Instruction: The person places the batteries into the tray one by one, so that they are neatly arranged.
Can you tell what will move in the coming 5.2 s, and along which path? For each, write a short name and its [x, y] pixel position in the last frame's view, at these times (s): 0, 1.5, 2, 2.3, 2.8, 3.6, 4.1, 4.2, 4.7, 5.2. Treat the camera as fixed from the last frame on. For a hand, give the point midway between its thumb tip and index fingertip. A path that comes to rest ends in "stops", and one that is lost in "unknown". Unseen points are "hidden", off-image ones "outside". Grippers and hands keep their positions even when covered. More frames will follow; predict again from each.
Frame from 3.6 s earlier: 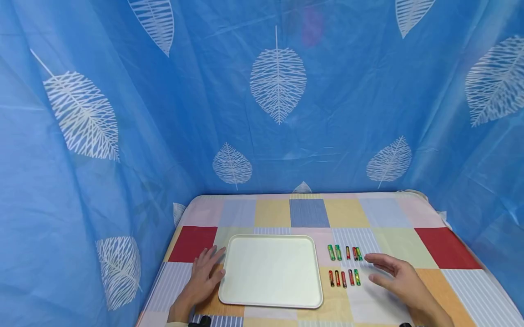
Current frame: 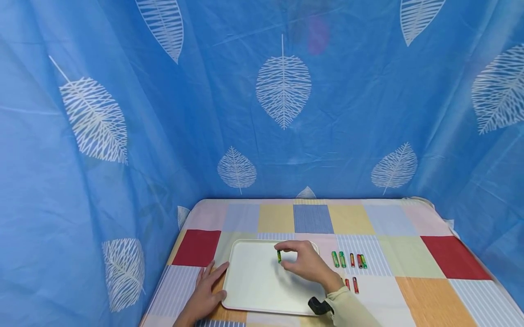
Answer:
green battery: [279, 256] [236, 264] [231, 266] stops
right hand: [280, 256] [233, 265] [229, 266] [230, 266] [238, 266] [265, 255] [287, 256] [292, 255] [319, 253] [340, 263]

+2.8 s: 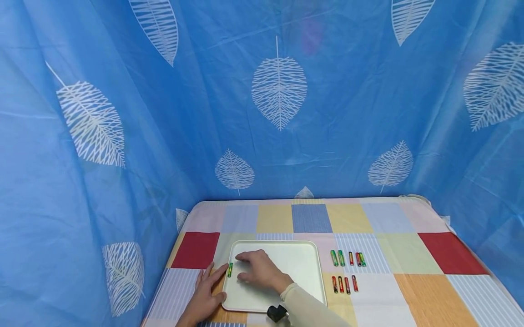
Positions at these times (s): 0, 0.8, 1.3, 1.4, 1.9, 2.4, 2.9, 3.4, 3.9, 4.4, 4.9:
right hand: [238, 269] [265, 257] [287, 257] [292, 256] [318, 254] [339, 263] [351, 277] [354, 285] stops

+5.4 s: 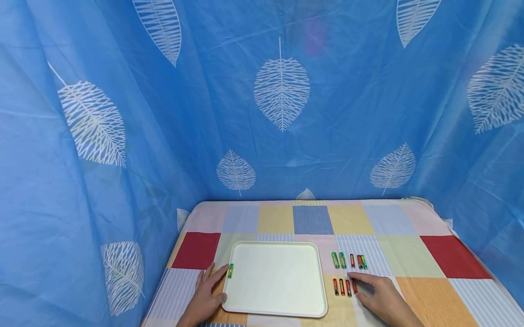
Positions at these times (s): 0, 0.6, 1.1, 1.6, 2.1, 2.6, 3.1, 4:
red battery: [355, 286] [356, 283] [345, 275] [324, 268] [301, 264] [279, 262] [258, 265] [239, 269]
right hand: [353, 287] [353, 285] [345, 276] [325, 267] [301, 265] [278, 263] [257, 266] [237, 269]

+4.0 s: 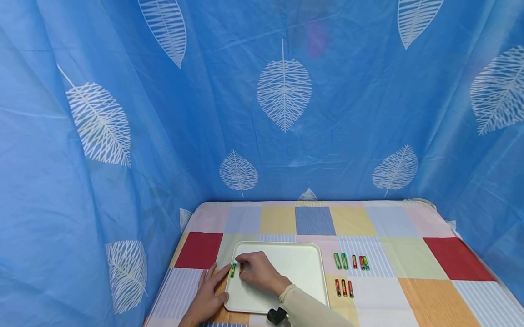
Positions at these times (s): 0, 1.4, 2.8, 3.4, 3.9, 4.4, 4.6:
right hand: [239, 269] [244, 267] [288, 263] [316, 266] [340, 275] [347, 286] [347, 288]

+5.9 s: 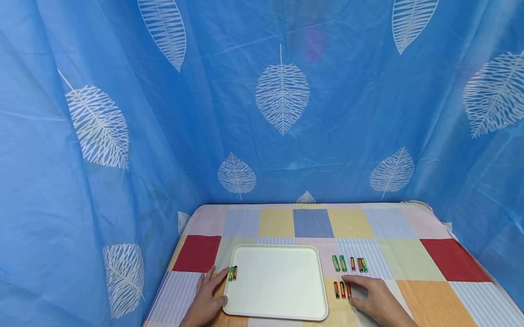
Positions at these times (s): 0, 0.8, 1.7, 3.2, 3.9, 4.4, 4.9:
red battery: [349, 291] [343, 282] [299, 266] [245, 271] [238, 272] stops
right hand: [345, 292] [342, 283] [298, 267] [243, 272] [235, 273] [234, 274] [239, 273]

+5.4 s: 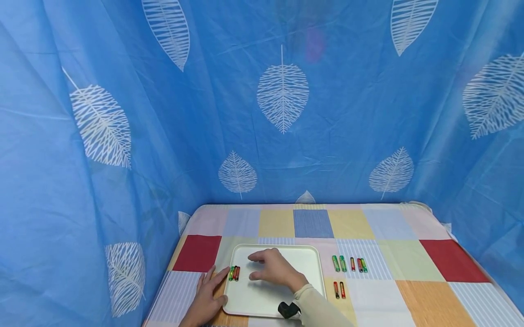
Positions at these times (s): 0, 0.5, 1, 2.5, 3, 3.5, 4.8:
red and black battery: [342, 290] [342, 290] [342, 290] [342, 290] [341, 287] [341, 287] [324, 277]
right hand: [250, 270] [265, 267] [282, 267] [336, 284] [338, 290] [339, 290] [323, 278]

